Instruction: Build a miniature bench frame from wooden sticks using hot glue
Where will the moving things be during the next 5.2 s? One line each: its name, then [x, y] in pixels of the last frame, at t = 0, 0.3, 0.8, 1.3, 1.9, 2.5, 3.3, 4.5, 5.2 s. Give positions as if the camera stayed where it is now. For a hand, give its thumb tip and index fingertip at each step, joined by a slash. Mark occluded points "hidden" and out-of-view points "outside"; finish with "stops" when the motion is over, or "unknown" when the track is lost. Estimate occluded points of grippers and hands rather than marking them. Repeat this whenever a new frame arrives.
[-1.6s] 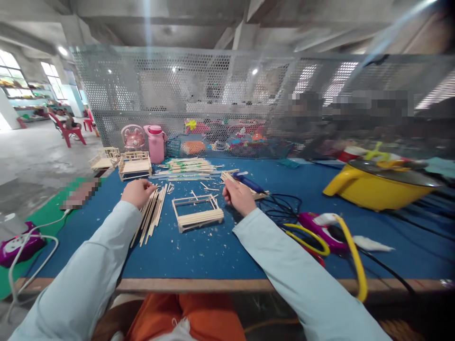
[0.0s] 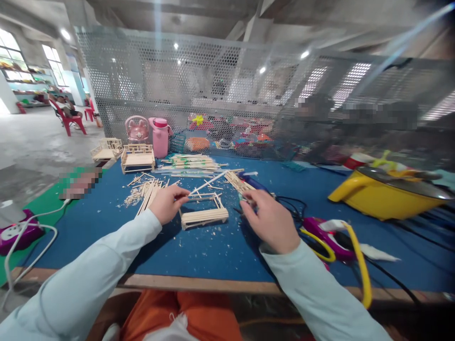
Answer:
thin wooden stick: [204, 186] [198, 192] [193, 201] [191, 206] [192, 207] [189, 206] stops
left hand: [188, 198]/[192, 196] [179, 188]/[182, 187] [174, 195]/[174, 186] [172, 201]/[172, 191] [174, 208]/[167, 192] [171, 207]/[164, 190] [173, 207]/[164, 191] [159, 198]/[167, 199] [169, 203]/[170, 203]
right hand: [240, 205]/[236, 199] [224, 198]/[218, 198] [221, 206]/[218, 208] [220, 203]/[215, 205] [219, 206]/[215, 207] [216, 207]/[215, 209] [216, 208]/[213, 208] [213, 215]/[213, 210] [213, 216]/[212, 210]

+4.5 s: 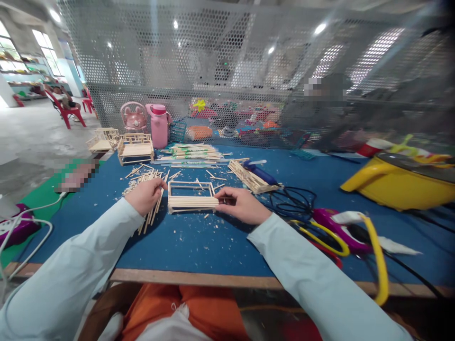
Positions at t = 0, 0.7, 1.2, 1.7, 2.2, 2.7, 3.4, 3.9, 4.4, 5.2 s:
blue-handled cutting pliers: hidden hidden hidden hidden hidden hidden hidden hidden [279, 221] [257, 215]
left hand: [158, 190]/[167, 191] [169, 195]/[170, 195] [171, 199]/[171, 199] [174, 202]/[175, 192] [198, 209]/[197, 194] unknown
right hand: [216, 207]/[215, 201] [216, 208]/[214, 201] [216, 208]/[215, 202] [215, 208]/[215, 202] [215, 208]/[216, 202] [223, 199]/[217, 191] [219, 198]/[216, 202] [218, 197]/[215, 201] [216, 196]/[211, 196] [261, 227]/[262, 231]

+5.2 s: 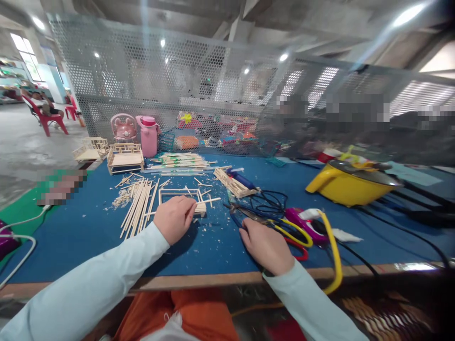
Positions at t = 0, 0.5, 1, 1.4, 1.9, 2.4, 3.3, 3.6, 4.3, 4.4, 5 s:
thin wooden stick: [183, 207] [206, 222] [208, 229] [186, 190] [188, 194] [189, 197] [193, 214] [201, 218] [199, 207] [195, 199] [181, 203]
blue-handled cutting pliers: [240, 217] [226, 187] [231, 195] [236, 192] [210, 211] [211, 212] [214, 221] [233, 214] hidden hidden hidden
left hand: [195, 206]/[195, 208] [208, 219]/[210, 231] [214, 225]/[209, 244] [187, 190]/[188, 204] [188, 195]/[191, 207] [191, 197]/[193, 210] [198, 209]/[197, 226] [211, 219]/[209, 235] [207, 216]/[214, 187] [201, 200]/[209, 179] [159, 199]/[160, 195]
right hand: [244, 229]/[245, 232] [246, 208]/[245, 210] [213, 229]/[201, 211] [232, 221]/[224, 189] [226, 232]/[208, 205] [227, 231]/[209, 205] [232, 234]/[220, 211] [241, 238]/[221, 221] [216, 218]/[207, 216] [210, 203]/[202, 203] [200, 199]/[198, 202]

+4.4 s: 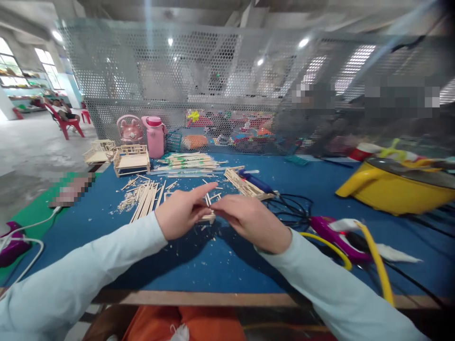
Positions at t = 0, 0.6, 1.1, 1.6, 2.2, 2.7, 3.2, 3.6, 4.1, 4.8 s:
wooden stick bench frame: [191, 207] [191, 207] [187, 207] [188, 208] [189, 205] [189, 206] [190, 206] [187, 209] [191, 192] [190, 195]
thin wooden stick: [200, 205] [186, 207] [186, 208] [188, 209] [196, 209] [197, 208] [196, 209] [187, 208] [192, 197] [191, 201]
left hand: [207, 207]/[216, 183] [163, 202]/[165, 199] [167, 207]/[165, 198] [168, 209]/[165, 197] [201, 218]/[198, 202] [200, 218]/[193, 212] [194, 212]/[193, 201] [166, 202]/[164, 206] [175, 198]/[173, 193] [177, 203]/[169, 204]
right hand: [217, 211]/[208, 210] [207, 203]/[205, 207] [206, 204]/[203, 208] [208, 217]/[202, 208] [207, 218]/[203, 209] [208, 218]/[209, 209] [209, 217]/[210, 215] [208, 217]/[210, 216] [211, 209]/[212, 206] [208, 202]/[214, 196]

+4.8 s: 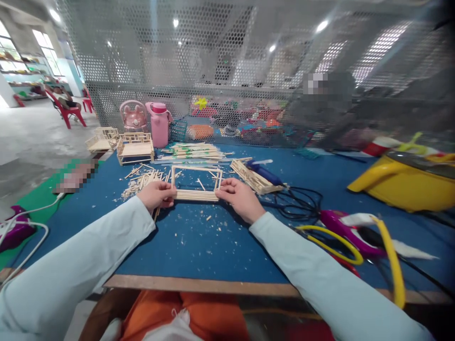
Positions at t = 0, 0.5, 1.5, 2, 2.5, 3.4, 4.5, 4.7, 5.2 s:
thin wooden stick: [196, 191] [195, 191] [205, 196] [205, 192] [192, 186] [168, 174] stops
blue hot glue gun: [264, 173] [264, 173] [264, 173] [264, 173] [264, 173] [262, 169] [249, 183] stops
left hand: [182, 193]/[174, 193] [176, 186]/[172, 189] [202, 193]/[199, 200] [199, 190]/[199, 198] unknown
right hand: [214, 192]/[220, 187] [214, 193]/[218, 188] [217, 196]/[222, 184] [218, 190]/[221, 183] [216, 197]/[219, 185] [250, 174]/[253, 169] [251, 188]/[249, 194] [248, 188]/[248, 195] [247, 187]/[247, 195]

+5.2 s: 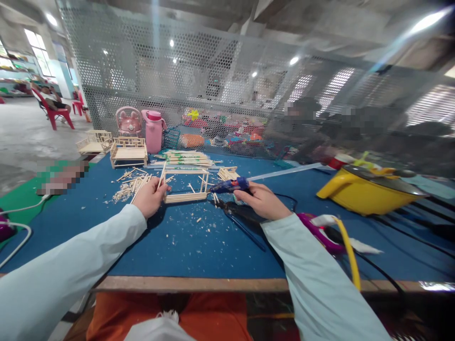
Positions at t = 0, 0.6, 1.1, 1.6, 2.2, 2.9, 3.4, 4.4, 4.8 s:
wooden stick bench frame: [186, 187] [187, 187] [187, 187] [187, 187] [192, 198] stops
thin wooden stick: [161, 177] [162, 178] [162, 177] [162, 177] [166, 178] [168, 180] [195, 202] [192, 202] [190, 203]
blue hot glue gun: [233, 186] [207, 192] [195, 191] [196, 191] [247, 164] [239, 174] [241, 177] [238, 175] [239, 173]
left hand: [169, 184]/[169, 189] [170, 187]/[166, 192] [170, 186]/[166, 191] [170, 186]/[166, 191] [170, 187]/[169, 195] [174, 188]/[179, 187] [189, 202]/[191, 202] [172, 212]/[164, 216] [171, 215]/[162, 220]
right hand: [235, 190]/[234, 198] [213, 196]/[209, 200] [198, 196]/[194, 199] [200, 196]/[196, 196] [244, 170]/[244, 174] [243, 175]/[247, 160] [212, 203]/[205, 203] [246, 172]/[244, 174] [251, 170]/[249, 171]

